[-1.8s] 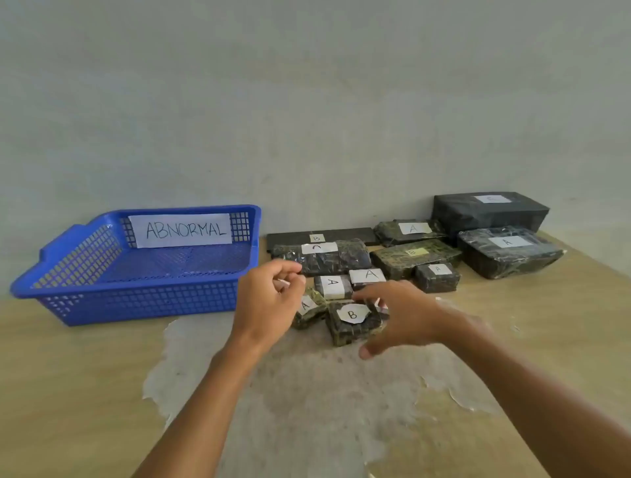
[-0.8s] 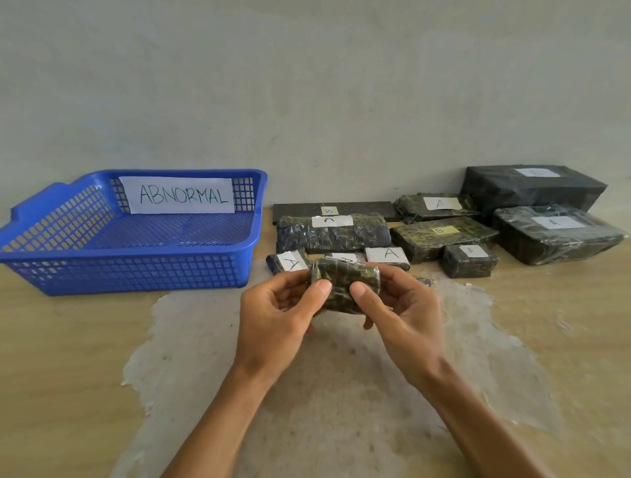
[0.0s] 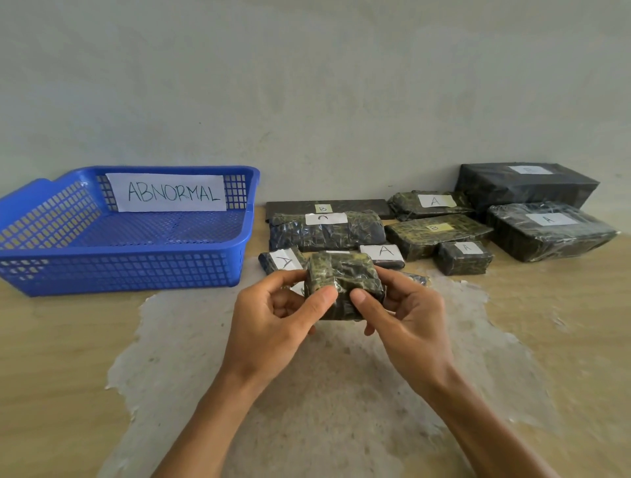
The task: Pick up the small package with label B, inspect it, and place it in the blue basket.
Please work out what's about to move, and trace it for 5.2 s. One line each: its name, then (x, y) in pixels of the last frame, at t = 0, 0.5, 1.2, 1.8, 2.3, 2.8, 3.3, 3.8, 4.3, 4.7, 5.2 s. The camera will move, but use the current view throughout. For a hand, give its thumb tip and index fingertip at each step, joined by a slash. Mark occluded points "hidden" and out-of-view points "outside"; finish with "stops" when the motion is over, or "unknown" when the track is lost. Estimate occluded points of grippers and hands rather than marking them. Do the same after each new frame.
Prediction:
small dark wrapped package labeled B: (344, 285) (341, 282) (347, 285) (338, 286) (337, 294) (328, 286) (351, 293) (340, 297) (351, 295) (335, 284) (347, 293)
left hand: (333, 290)/(321, 275) (330, 283)/(318, 277) (339, 301)/(326, 261) (336, 281)/(335, 271) (327, 282)/(328, 268) (338, 299)/(323, 269) (345, 298)/(343, 269) (322, 284)/(333, 288) (343, 308)/(348, 283) (321, 284)/(331, 290) (307, 275)/(319, 264)
right hand: (353, 293)/(354, 272) (352, 297)/(358, 268) (359, 294)/(366, 252) (354, 293)/(358, 271) (348, 292)/(355, 305) (346, 289)/(350, 274) (362, 292)/(362, 262) (346, 304)/(357, 251) (356, 300)/(353, 275) (346, 304)/(346, 250) (352, 295)/(354, 262)

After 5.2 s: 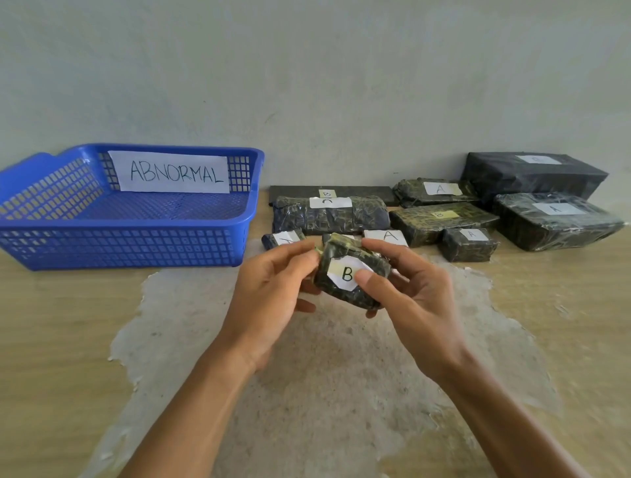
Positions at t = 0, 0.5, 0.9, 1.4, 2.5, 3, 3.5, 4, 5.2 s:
small dark wrapped package labeled B: (352, 273) (349, 285) (355, 293) (346, 286) (346, 265) (331, 264) (350, 274) (346, 275) (347, 279)
left hand: (312, 253)/(324, 243) (329, 267)/(334, 245) (346, 272)/(349, 250) (329, 263)/(342, 254) (345, 283)/(338, 239) (305, 242)/(315, 246) (331, 248)/(351, 260) (346, 280)/(354, 264) (343, 268)/(352, 271)
right hand: (357, 274)/(360, 242) (357, 267)/(349, 251) (369, 269)/(353, 262) (372, 261)/(349, 266) (363, 280)/(345, 258) (358, 272)/(347, 259) (358, 272)/(366, 268) (361, 267)/(358, 272) (352, 278)/(357, 258)

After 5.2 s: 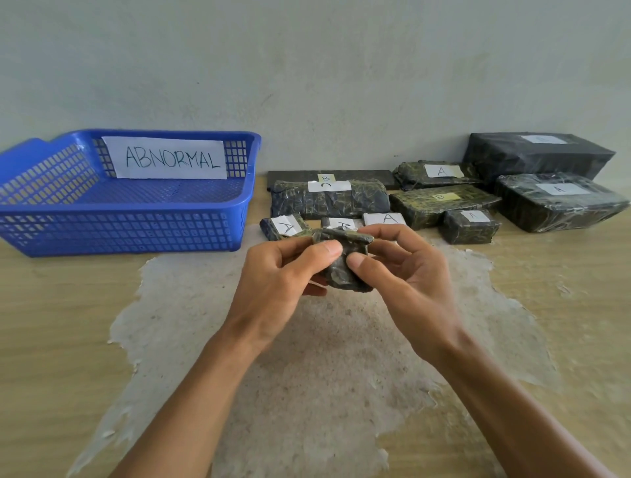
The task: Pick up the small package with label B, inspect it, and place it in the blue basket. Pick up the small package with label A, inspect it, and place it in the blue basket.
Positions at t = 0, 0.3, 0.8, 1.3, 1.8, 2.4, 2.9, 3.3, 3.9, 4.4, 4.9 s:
small dark wrapped package labeled B: (344, 259) (347, 256) (339, 254) (355, 258) (343, 248) (340, 252) (289, 223) (182, 146) (121, 170) stops
left hand: (340, 247)/(349, 251) (347, 268)/(351, 252) (368, 268)/(342, 239) (334, 253)/(323, 232) (323, 256)/(313, 222) (322, 268)/(315, 221) (272, 250)/(261, 186) (171, 248)/(155, 277) (185, 276)/(178, 284) stops
right hand: (349, 258)/(354, 239) (355, 253)/(357, 243) (361, 246)/(347, 234) (385, 254)/(360, 239) (354, 258)/(360, 227) (335, 286)/(347, 225) (281, 259)/(284, 186) (184, 168)/(177, 129) (116, 181)/(133, 164) (117, 181)/(127, 157) (124, 165)/(135, 140)

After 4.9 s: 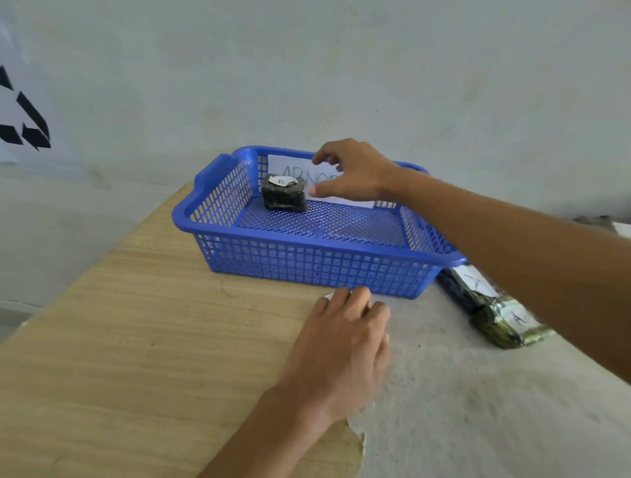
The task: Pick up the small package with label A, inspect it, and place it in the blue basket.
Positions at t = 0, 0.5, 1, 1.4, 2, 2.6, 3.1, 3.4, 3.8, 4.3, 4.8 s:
small olive wrapped package labeled A: (513, 323) (513, 323) (518, 334) (523, 368) (543, 387) (543, 383) (527, 373) (543, 369) (532, 367) (538, 376) (555, 377)
left hand: (384, 331)/(376, 335) (388, 334)/(377, 335) (560, 337)/(501, 308) (541, 386)/(523, 342) (572, 396)/(556, 371) (551, 381)/(554, 357) (537, 375)/(531, 342) (594, 421)/(539, 331) (554, 380)/(537, 349) (547, 374)/(559, 372) (596, 405)/(593, 377)
right hand: (309, 190)/(314, 163) (512, 314)/(518, 288) (529, 372)/(561, 324) (598, 384)/(563, 352) (609, 405)/(586, 371) (589, 378)/(588, 382) (574, 381)/(568, 369) (584, 368)/(572, 369) (615, 390)/(570, 356) (586, 375)/(575, 381) (592, 369)/(591, 385)

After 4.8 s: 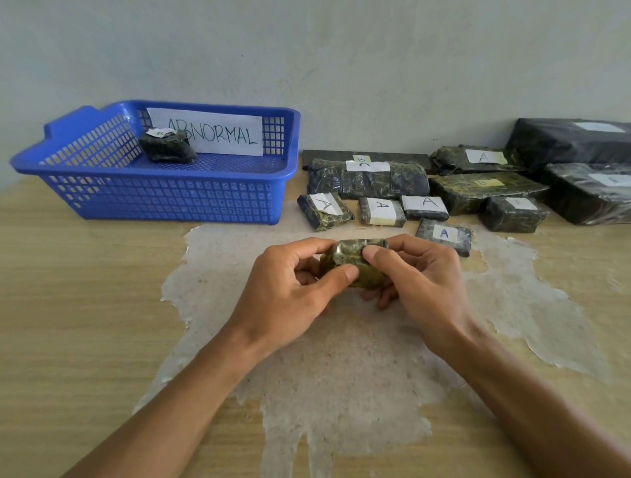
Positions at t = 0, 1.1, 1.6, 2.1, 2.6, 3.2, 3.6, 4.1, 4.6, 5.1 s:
small olive wrapped package labeled A: (357, 263) (347, 256) (346, 251) (341, 249) (343, 253) (342, 251) (347, 248) (339, 245) (344, 260) (347, 262)
left hand: (355, 269)/(357, 250) (337, 261)/(341, 276) (347, 260)/(353, 256) (337, 249)/(330, 218) (332, 251)/(348, 236) (329, 255)/(340, 234) (338, 260)/(330, 214) (321, 249)/(336, 229) (331, 246)/(332, 217) (328, 250)/(330, 224)
right hand: (366, 247)/(365, 259) (369, 243)/(360, 262) (369, 242)/(358, 268) (355, 259)/(358, 225) (359, 252)/(357, 222) (357, 255)/(355, 229) (360, 256)/(354, 241) (366, 254)/(353, 223) (369, 243)/(357, 273) (365, 250)/(349, 249)

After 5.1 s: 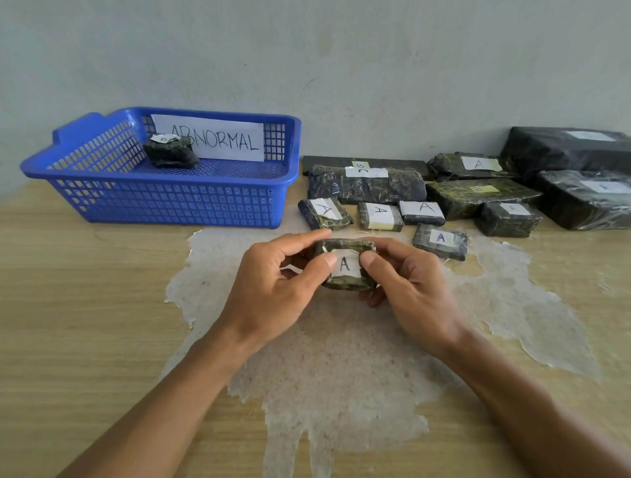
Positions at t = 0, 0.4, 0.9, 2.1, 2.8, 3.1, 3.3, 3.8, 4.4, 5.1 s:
small olive wrapped package labeled A: (347, 264) (351, 245) (351, 254) (342, 258) (337, 255) (343, 256) (346, 259) (338, 254) (347, 260) (341, 265)
left hand: (328, 252)/(331, 228) (324, 255)/(327, 242) (340, 268)/(335, 231) (328, 273)/(336, 238) (332, 259)/(327, 233) (336, 264)/(335, 233) (337, 268)/(326, 232) (351, 271)/(336, 245) (338, 265)/(333, 238) (340, 270)/(341, 249)
right hand: (364, 253)/(348, 252) (379, 239)/(371, 243) (350, 259)/(351, 241) (369, 255)/(355, 242) (348, 268)/(364, 252) (356, 262)/(366, 247) (360, 257)/(368, 246) (348, 275)/(363, 254) (356, 268)/(356, 231) (357, 268)/(360, 242)

